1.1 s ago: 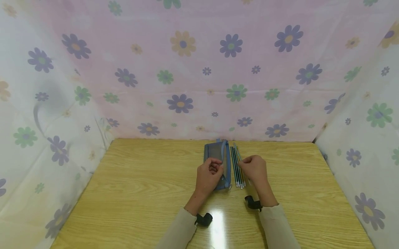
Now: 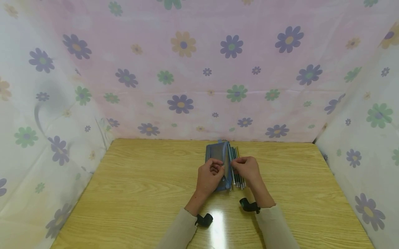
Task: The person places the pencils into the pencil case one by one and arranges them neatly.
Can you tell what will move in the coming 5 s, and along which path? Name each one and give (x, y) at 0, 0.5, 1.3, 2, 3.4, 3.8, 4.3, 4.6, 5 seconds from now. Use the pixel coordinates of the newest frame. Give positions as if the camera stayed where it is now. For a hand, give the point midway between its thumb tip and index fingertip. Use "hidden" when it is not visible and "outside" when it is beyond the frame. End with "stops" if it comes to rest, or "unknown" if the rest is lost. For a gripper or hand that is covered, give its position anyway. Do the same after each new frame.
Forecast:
right hand: (228, 162) (226, 162) (232, 160) (239, 164) (241, 172) (241, 172) (239, 171) (235, 168) (234, 166)

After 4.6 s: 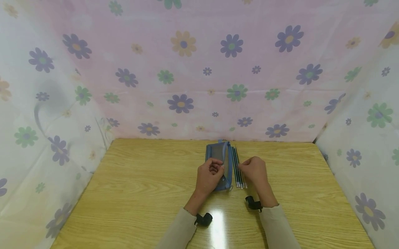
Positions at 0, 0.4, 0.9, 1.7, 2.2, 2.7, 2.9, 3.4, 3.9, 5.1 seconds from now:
yellow striped pencil: (240, 165) (237, 164) (235, 164) (231, 163) (228, 163) (227, 164) hidden hidden hidden hidden
right hand: (235, 168) (234, 166) (232, 165) (228, 163) (226, 163) (226, 162) (227, 162) (230, 160) (235, 160) (237, 166)

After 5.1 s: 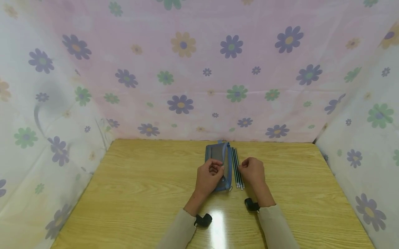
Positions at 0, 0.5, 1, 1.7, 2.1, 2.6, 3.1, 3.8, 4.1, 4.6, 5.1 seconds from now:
yellow striped pencil: (240, 168) (241, 168) (242, 168) (241, 168) (238, 167) (236, 165) (233, 164) (229, 164) (228, 164) (226, 165) hidden
right hand: (237, 166) (238, 172) (238, 172) (237, 172) (234, 171) (231, 168) (230, 167) (225, 165) stops

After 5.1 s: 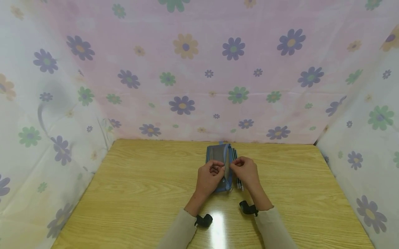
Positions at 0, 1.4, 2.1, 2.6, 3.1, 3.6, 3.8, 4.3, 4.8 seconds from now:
right hand: (228, 165) (236, 166) (236, 168) (238, 174) (239, 174) (237, 173) (237, 173) (234, 171) (231, 169)

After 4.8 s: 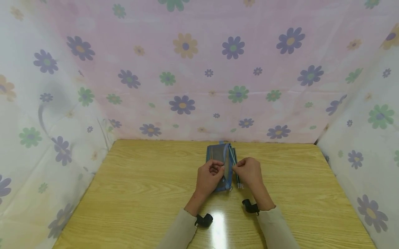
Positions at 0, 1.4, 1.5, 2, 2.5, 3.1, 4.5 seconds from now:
right hand: (231, 168) (226, 163) (226, 163) (227, 162) (232, 162) (236, 165) (239, 174)

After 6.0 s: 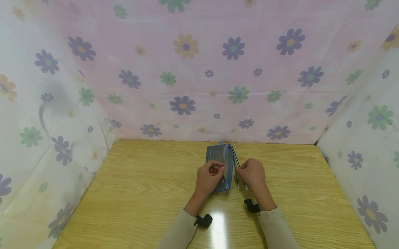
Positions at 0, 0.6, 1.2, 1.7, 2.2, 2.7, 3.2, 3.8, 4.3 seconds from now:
dark striped pencil: (240, 167) (236, 167) (230, 166) (228, 166) (227, 166) hidden hidden hidden hidden
right hand: (234, 172) (231, 170) (226, 166) (225, 166) (225, 166) (228, 166) (230, 166) (233, 167) (234, 170)

